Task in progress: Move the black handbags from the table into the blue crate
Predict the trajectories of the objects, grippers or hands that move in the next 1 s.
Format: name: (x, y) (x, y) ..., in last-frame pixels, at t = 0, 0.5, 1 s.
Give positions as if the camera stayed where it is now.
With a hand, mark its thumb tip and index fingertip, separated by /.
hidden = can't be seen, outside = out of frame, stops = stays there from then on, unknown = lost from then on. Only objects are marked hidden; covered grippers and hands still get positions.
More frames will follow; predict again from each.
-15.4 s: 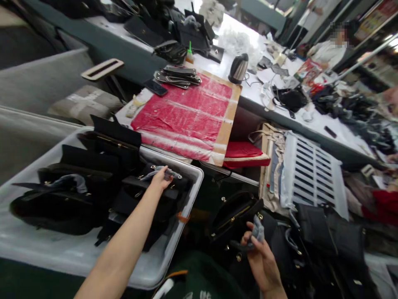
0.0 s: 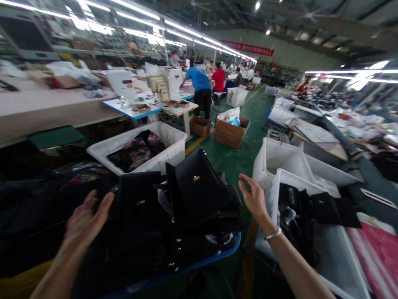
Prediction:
right hand: (242, 183)/(241, 176) (318, 253)/(310, 247) (370, 261)/(358, 261)

